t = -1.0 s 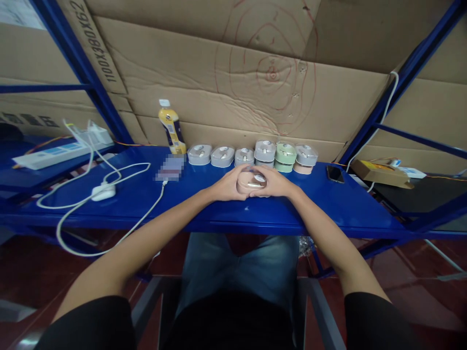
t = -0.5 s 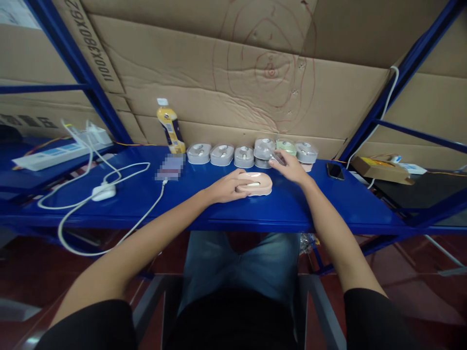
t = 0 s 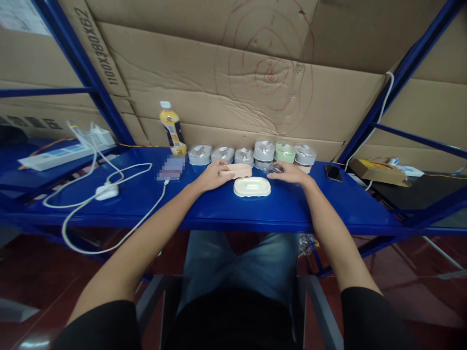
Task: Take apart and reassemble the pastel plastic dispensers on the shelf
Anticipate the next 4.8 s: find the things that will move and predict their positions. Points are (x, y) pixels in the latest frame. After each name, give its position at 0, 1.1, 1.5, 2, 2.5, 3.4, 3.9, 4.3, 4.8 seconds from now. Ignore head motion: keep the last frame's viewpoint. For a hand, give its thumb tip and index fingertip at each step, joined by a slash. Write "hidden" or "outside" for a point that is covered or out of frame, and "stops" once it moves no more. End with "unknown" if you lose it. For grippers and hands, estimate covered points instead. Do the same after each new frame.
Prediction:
clear lid of pink dispenser: (274, 169) (251, 179) (252, 179) (255, 179) (253, 180) (244, 145) stops
pink dispenser tray: (238, 171) (251, 183) (252, 183) (255, 183) (253, 184) (244, 151) stops
cream base of pink dispenser: (252, 187) (252, 187) (252, 187) (252, 187) (252, 193) (244, 158) stops
clear lid of grey dispenser: (200, 152) (200, 152) (200, 152) (200, 152) (200, 152) (200, 152) (203, 154) (217, 174) (253, 179)
grey dispenser tray: (200, 157) (200, 157) (200, 157) (200, 157) (200, 157) (200, 157) (205, 158) (219, 179) (254, 185)
left hand: (234, 175)/(232, 175) (251, 196)/(248, 159) (249, 197)/(250, 164) (252, 196)/(252, 167) (247, 198)/(251, 171) (226, 140)/(221, 139) (211, 163)/(203, 153) (221, 189)/(217, 179) (251, 197)/(252, 169)
right hand: (266, 177)/(269, 167) (249, 195)/(240, 170) (254, 197)/(246, 171) (261, 198)/(253, 171) (259, 199)/(252, 169) (268, 156)/(267, 155) (266, 158)/(265, 158) (252, 178)/(253, 167) (252, 196)/(247, 171)

